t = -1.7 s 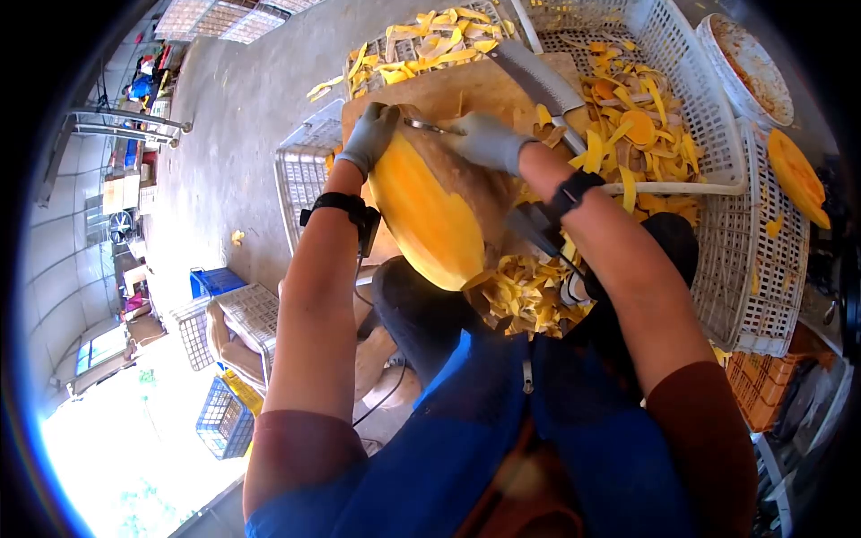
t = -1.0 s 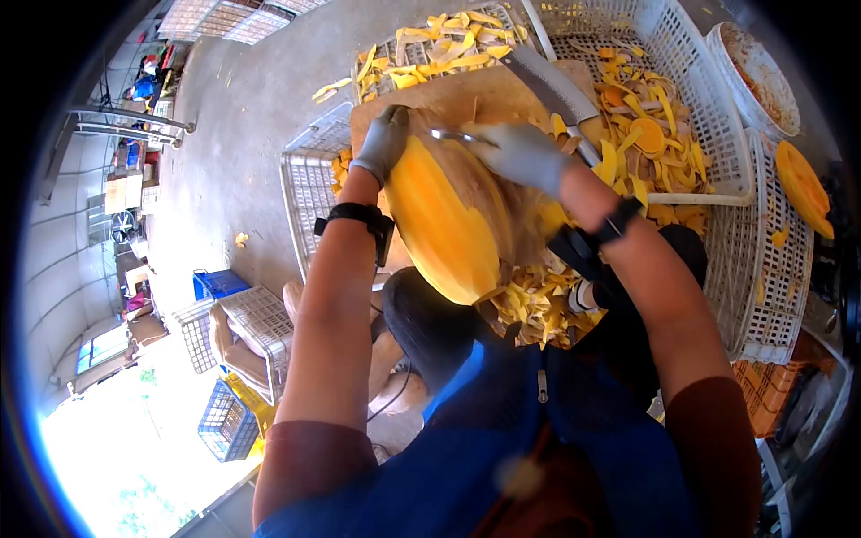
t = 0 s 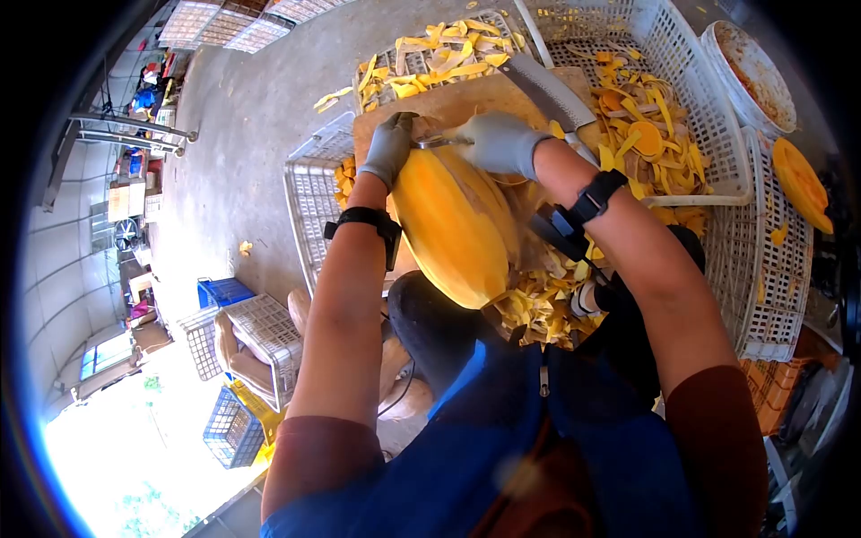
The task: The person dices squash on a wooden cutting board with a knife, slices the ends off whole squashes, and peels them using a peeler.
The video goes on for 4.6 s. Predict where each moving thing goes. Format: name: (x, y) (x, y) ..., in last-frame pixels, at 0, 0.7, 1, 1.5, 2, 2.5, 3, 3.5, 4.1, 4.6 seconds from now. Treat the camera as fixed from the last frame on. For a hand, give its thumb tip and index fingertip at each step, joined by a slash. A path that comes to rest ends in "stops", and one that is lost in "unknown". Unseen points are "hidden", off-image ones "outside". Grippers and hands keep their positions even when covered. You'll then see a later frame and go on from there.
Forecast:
metal peeler: (436, 141) (517, 202) (467, 168) (474, 180) (547, 287) (548, 299) (564, 287) (516, 197) (423, 140) (524, 233)
left hand: (407, 116)/(416, 115) (431, 127)/(415, 118) (423, 125)/(414, 126) (416, 126)/(408, 127) (409, 126)/(408, 128) (397, 134)/(398, 133) (379, 146)/(386, 144) (374, 140)/(379, 139) (403, 123)/(401, 120) (405, 121)/(402, 119)
right hand: (459, 151)/(454, 142) (543, 228)/(535, 204) (491, 188)/(484, 175) (513, 214)/(500, 188) (566, 309)/(560, 276) (563, 322)/(556, 292) (558, 307)/(555, 280) (519, 235)/(513, 211) (443, 153)/(439, 142) (550, 266)/(540, 232)

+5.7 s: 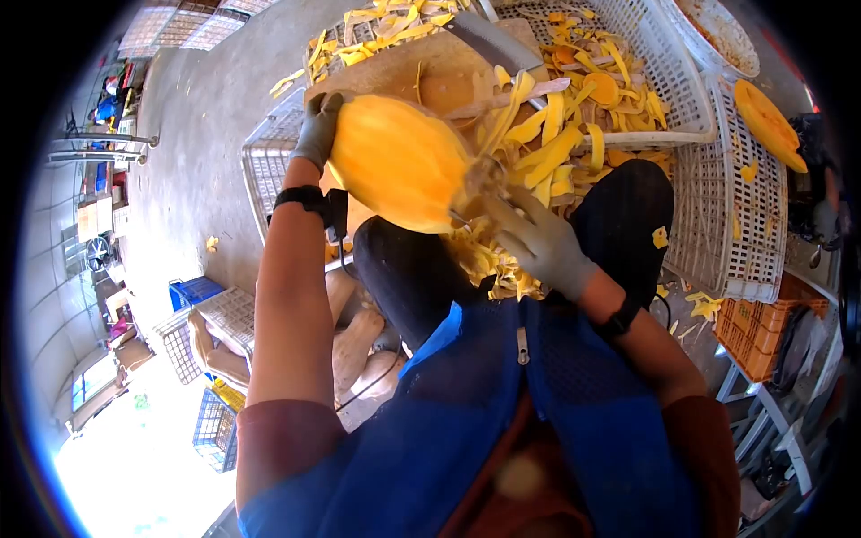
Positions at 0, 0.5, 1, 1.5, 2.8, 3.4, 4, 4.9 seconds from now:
large partly peeled squash: (401, 163) (401, 166) (395, 160) (383, 171) (410, 174) (410, 174) (420, 171) (419, 167)
metal peeler: (474, 204) (491, 228) (457, 130) (370, 97) (483, 200) (388, 156) (333, 126) (318, 153)
left hand: (340, 94)/(332, 94) (345, 90)/(342, 90) (338, 96)/(334, 94) (318, 89)/(327, 97) (354, 88)/(346, 93) (341, 90)/(344, 94) (339, 90)/(342, 94) (334, 93)/(341, 94)
right hand: (508, 232)/(496, 203) (522, 247)/(510, 216) (463, 155)/(448, 138) (392, 106)/(386, 98) (512, 221)/(497, 191) (429, 177)/(412, 149) (350, 122)/(347, 114) (340, 145)/(338, 136)

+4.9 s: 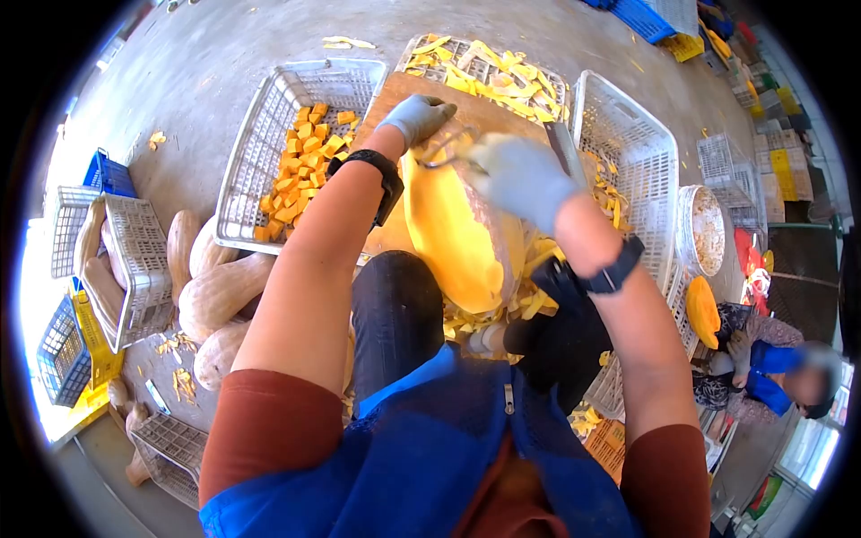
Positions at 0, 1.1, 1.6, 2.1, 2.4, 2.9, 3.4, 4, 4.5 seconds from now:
large partly peeled squash: (461, 222) (462, 227) (463, 221) (464, 224) (465, 224) (466, 225) (461, 220) (442, 215) (429, 217)
metal peeler: (441, 156) (466, 139) (526, 305) (478, 160) (484, 157) (452, 168) (510, 320) (534, 333) (511, 181)
left hand: (453, 107)/(444, 110) (445, 119)/(444, 110) (452, 105)/(442, 112) (449, 107)/(440, 109) (452, 105)/(437, 111) (449, 105)/(439, 108) (449, 103)/(437, 106) (450, 123)/(434, 113) (443, 120)/(423, 109)
right hand: (476, 172)/(468, 159) (490, 155)/(481, 141) (547, 340)/(546, 310) (510, 178)/(502, 172) (517, 170)/(504, 156) (491, 193)/(481, 175) (527, 353)/(525, 327) (532, 350)/(533, 328) (527, 208)/(517, 194)

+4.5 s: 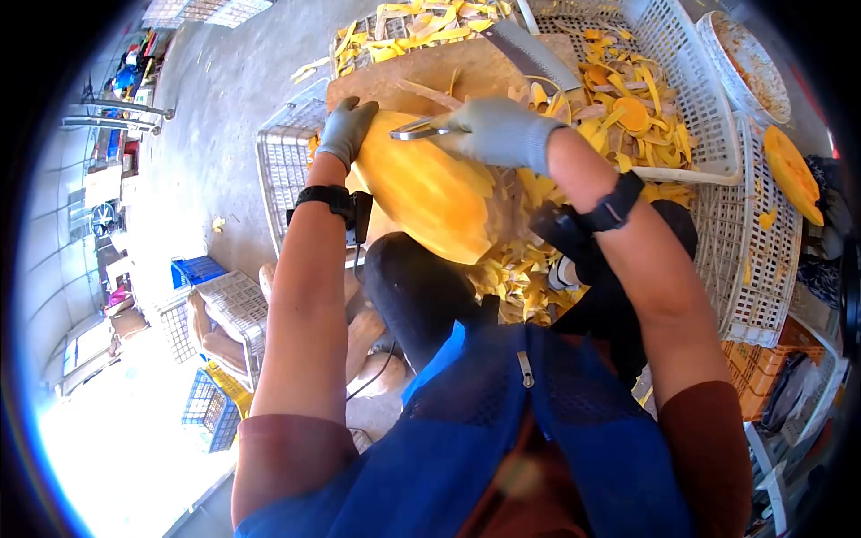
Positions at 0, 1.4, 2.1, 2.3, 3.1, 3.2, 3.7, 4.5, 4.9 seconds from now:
metal peeler: (417, 130) (491, 218) (480, 212) (492, 179) (475, 152) (429, 114) (460, 150) (502, 265) (504, 262)
left hand: (372, 103)/(360, 101) (388, 93)/(379, 82) (382, 92)/(381, 86) (381, 90)/(383, 85) (377, 91)/(379, 87) (377, 91)/(379, 87) (376, 92)/(380, 88) (375, 91)/(381, 87) (369, 93)/(375, 90)
right hand: (445, 147)/(442, 135) (513, 246)/(508, 211) (509, 242)/(498, 223) (514, 214)/(505, 189) (501, 184)/(490, 163) (460, 130)/(452, 117) (487, 148)/(470, 142) (526, 281)/(514, 249) (520, 279)/(514, 248)

